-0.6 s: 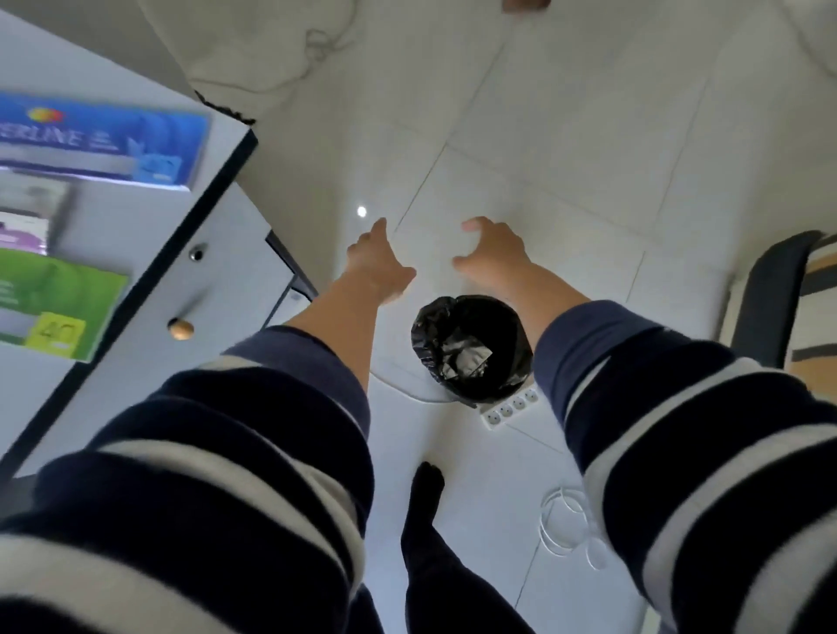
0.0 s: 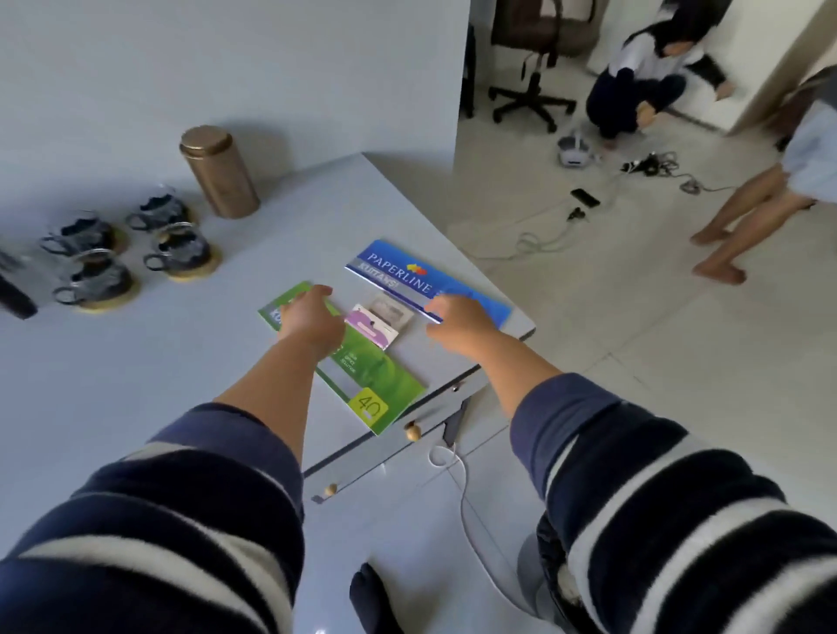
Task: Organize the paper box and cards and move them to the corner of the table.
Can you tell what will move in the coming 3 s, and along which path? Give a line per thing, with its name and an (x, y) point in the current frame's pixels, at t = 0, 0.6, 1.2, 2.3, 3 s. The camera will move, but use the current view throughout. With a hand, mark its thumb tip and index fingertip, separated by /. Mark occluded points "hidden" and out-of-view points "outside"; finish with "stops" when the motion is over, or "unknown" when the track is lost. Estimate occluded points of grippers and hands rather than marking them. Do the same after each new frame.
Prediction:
green Paperline receipt book: (343, 357) (352, 364) (351, 366) (325, 242) hidden
blue Paperline receipt book: (425, 286) (425, 286) (421, 289) (338, 204) (332, 216)
small purple and white card pack: (379, 320) (377, 318) (398, 278) (327, 184) (305, 174)
left hand: (339, 317)/(327, 290) (306, 338)/(260, 309) (303, 338)/(261, 310) (279, 178)/(275, 183) (282, 168)/(288, 186)
right hand: (430, 326)/(427, 312) (371, 341)/(408, 289) (389, 286)/(422, 265) (328, 184)/(341, 179) (297, 173)/(313, 178)

